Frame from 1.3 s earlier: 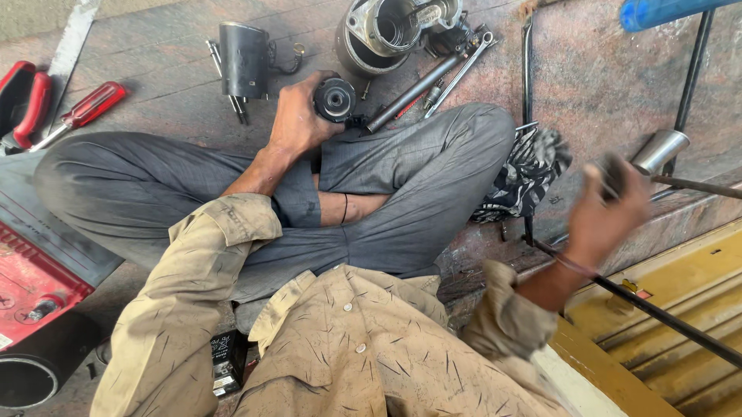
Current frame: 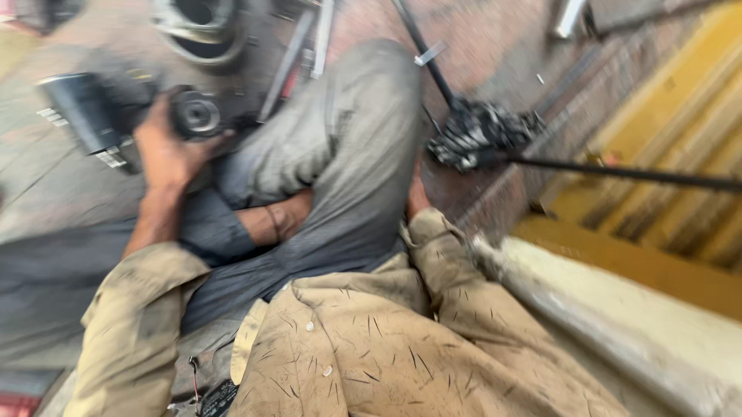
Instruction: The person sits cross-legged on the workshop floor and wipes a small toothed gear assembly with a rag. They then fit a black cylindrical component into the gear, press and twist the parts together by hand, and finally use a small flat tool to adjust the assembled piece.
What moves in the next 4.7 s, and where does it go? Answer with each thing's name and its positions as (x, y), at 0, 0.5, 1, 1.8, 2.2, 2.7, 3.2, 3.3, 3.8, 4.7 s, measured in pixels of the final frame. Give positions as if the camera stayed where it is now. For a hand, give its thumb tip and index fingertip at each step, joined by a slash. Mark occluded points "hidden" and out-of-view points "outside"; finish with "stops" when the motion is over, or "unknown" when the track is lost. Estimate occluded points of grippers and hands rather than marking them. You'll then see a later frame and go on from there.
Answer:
black cylindrical gear assembly: (197, 115) (220, 100) (221, 103) (224, 106) (237, 103) (250, 106) stops
small flat metal tool: hidden hidden (452, 87) outside (271, 56) (271, 72) (279, 71) (279, 62) (276, 69) (275, 77)
left hand: (231, 131)/(187, 88) (250, 121)/(209, 77) (250, 122)/(210, 81) (247, 125)/(216, 75) (264, 128)/(229, 75) (267, 133)/(238, 84) stops
right hand: (397, 134)/(397, 135) (408, 137)/(410, 131) (443, 78)/(443, 64) outside (259, 68)/(253, 35) (262, 80)/(261, 42) (270, 78)/(274, 31) (270, 76)/(280, 25) (269, 82)/(277, 36) (270, 85)/(277, 40)

